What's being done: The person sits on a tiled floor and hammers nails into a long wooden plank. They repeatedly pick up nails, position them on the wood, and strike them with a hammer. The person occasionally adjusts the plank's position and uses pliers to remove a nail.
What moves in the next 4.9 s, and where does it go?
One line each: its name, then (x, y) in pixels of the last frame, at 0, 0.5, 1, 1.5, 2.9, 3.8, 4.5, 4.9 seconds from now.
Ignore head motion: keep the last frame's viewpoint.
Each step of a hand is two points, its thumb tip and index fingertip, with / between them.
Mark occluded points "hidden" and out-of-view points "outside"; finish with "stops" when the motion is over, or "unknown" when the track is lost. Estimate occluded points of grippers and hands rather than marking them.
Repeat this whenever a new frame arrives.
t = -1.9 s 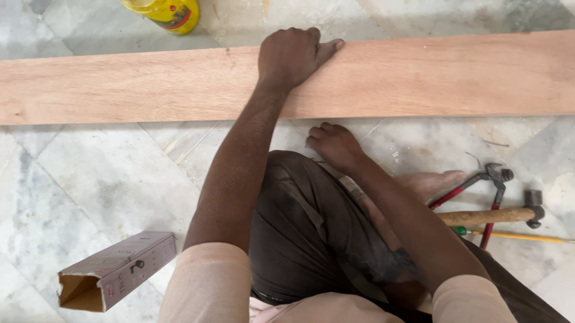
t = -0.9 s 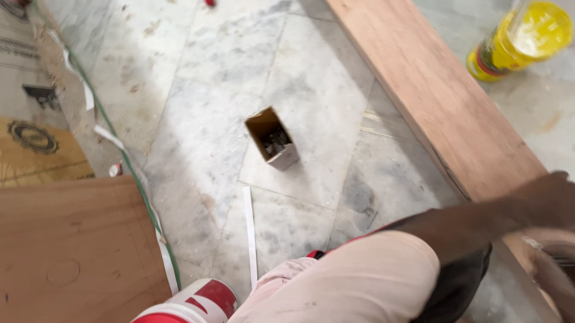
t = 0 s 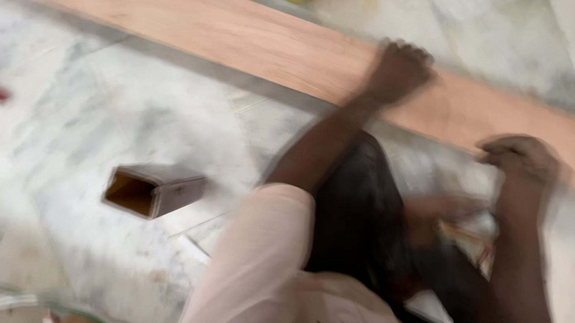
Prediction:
long wooden plank: (377, 81) (425, 90) (444, 110) (445, 109) (448, 107) (447, 93) (455, 98) (451, 100)
left hand: (432, 68)/(417, 53) (433, 62)/(409, 55) (443, 78)/(422, 71) (451, 72)/(426, 67) (459, 75)/(430, 71) (457, 59)/(426, 56) (462, 66)/(427, 63) (458, 68)/(427, 62)
right hand: (484, 156)/(477, 149) (364, 159)/(361, 150) (368, 150)/(369, 137) (488, 185)/(490, 174) (400, 178)/(395, 165) (449, 195)/(458, 186) (425, 184)/(422, 174) (448, 193)/(445, 183)

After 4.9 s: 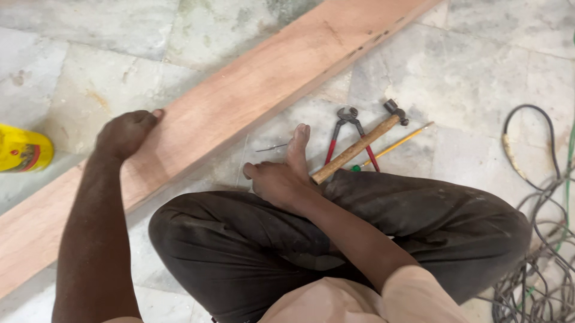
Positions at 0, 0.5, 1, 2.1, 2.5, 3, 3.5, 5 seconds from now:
long wooden plank: (198, 121) (174, 155) (162, 155) (146, 167) (179, 151) (239, 138) (281, 123) (291, 158)
left hand: (161, 110)/(152, 119) (147, 131)/(133, 125) (51, 261)/(48, 261) (47, 263)/(38, 273) outside (156, 159)/(157, 155) (222, 122)/(226, 142) (235, 146)/(243, 172)
right hand: (263, 182)/(254, 178) (163, 119)/(191, 116) (157, 113)/(193, 110) (172, 103)/(203, 98) (202, 94)/(227, 92) (292, 60)/(308, 61) (313, 144)/(311, 142) (306, 185)/(336, 167)

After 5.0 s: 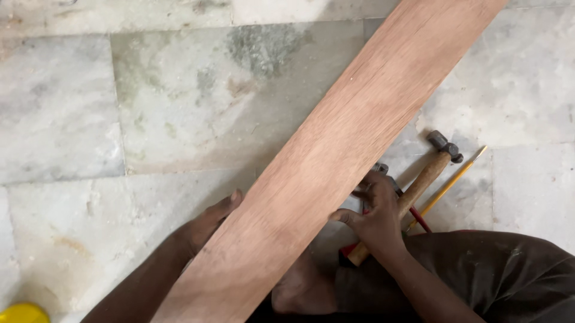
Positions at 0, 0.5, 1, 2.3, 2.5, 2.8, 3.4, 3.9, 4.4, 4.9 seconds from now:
long wooden plank: (301, 184) (289, 208) (308, 228) (298, 217) (293, 214) (270, 230) (261, 232) (253, 235) (261, 210) (253, 209)
left hand: (237, 199)/(257, 210) (223, 216)/(245, 233) (259, 267)/(267, 267) (270, 262)/(277, 266) (265, 258)/(273, 261) (213, 239)/(221, 235) (216, 280)/(199, 244) (235, 262)/(193, 241) (227, 246)/(195, 230) (226, 240)/(195, 231)
right hand: (330, 214)/(353, 175) (276, 245)/(277, 208) (238, 248)/(269, 218) (208, 255)/(247, 218) (206, 255)/(244, 217) (208, 248)/(248, 213) (207, 243)/(247, 209) (201, 197)/(226, 185) (428, 94)/(429, 85) (384, 128)/(381, 134)

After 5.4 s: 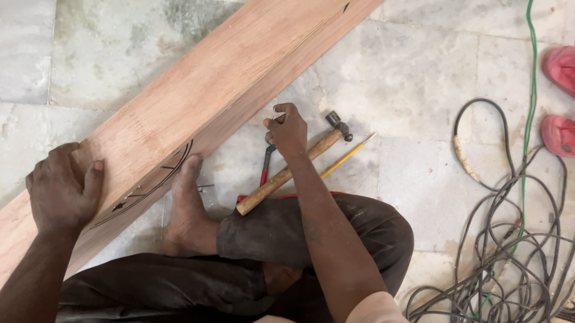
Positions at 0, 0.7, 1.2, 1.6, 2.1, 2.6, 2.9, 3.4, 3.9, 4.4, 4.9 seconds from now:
long wooden plank: (144, 139) (143, 131) (160, 134) (153, 138) (146, 137) (152, 137) (150, 137) (150, 140) (151, 143) (155, 143) (151, 152)
wooden-handled hammer: (292, 170) (292, 170) (292, 170) (292, 170) (292, 170) (292, 170) (292, 170) (292, 170) (292, 170) (307, 155) (315, 149)
small steel nail: (278, 116) (276, 105) (194, 96) (176, 126) (178, 124) (181, 127) (180, 131) (175, 135) (171, 142) (177, 144) (178, 142)
left hand: (99, 164)/(73, 156) (101, 157)/(79, 150) (123, 152)/(100, 138) (127, 148)/(101, 132) (150, 158)/(117, 126) (171, 153)/(163, 147) (179, 149)/(171, 142) (182, 145)/(173, 146) (187, 147)/(174, 150) (182, 148)/(178, 150) (181, 148)/(179, 144)
right hand: (269, 121)/(275, 112) (268, 109)/(271, 110) (191, 107)/(192, 98) (180, 132)/(174, 122) (180, 135)/(174, 120) (186, 138)/(178, 125) (184, 141)/(177, 128) (179, 137)/(177, 127) (169, 139)/(179, 132) (297, 142)/(317, 134) (309, 143)/(309, 144)

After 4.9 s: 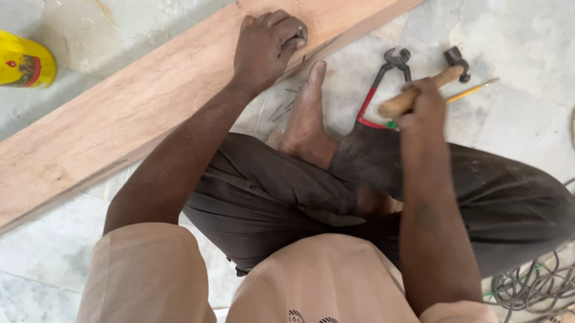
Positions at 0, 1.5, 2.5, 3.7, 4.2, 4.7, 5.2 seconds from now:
long wooden plank: (270, 38) (266, 21) (265, 16) (268, 20) (263, 30) (259, 38) (245, 29)
wooden-handled hammer: (429, 86) (348, 81) (395, 56) (383, 50) (380, 65) (358, 66) (329, 87)
left hand: (302, 42)/(300, 37) (297, 41)/(296, 29) (296, 40)/(295, 36) (288, 40)/(289, 37) unknown
right hand: (417, 81)/(415, 83) (361, 146)/(376, 119) (375, 138)/(399, 107) (382, 118)/(395, 102) (362, 88)/(376, 78) (366, 139)/(382, 120) (348, 142)/(364, 120)

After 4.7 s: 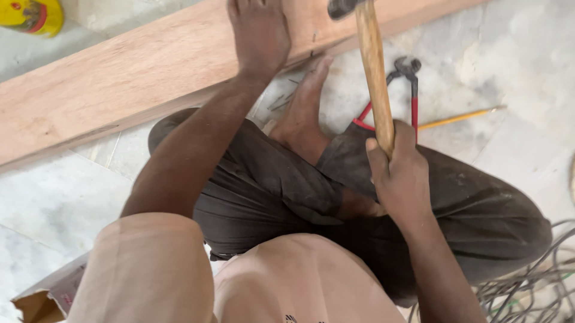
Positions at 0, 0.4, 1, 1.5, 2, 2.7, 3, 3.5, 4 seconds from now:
long wooden plank: (283, 31) (272, 19) (274, 12) (275, 15) (277, 18) (281, 17) (283, 19) (284, 25) (283, 20)
wooden-handled hammer: (375, 72) (346, 86) (349, 63) (355, 69) (356, 67) (548, 120) (360, 67) (378, 70) (391, 53)
left hand: (278, 13)/outside (275, 5)/outside (273, 1)/outside (273, 1)/outside (274, 2)/outside (281, 5)/outside (279, 7)/outside (280, 10)/outside (277, 5)/outside
right hand: (370, 143)/(388, 129) (352, 144)/(370, 126) (354, 130)/(373, 119) (359, 127)/(378, 118) (363, 125)/(384, 118) (403, 137)/(430, 123) (370, 138)/(389, 129) (375, 136)/(396, 131) (385, 127)/(405, 120)

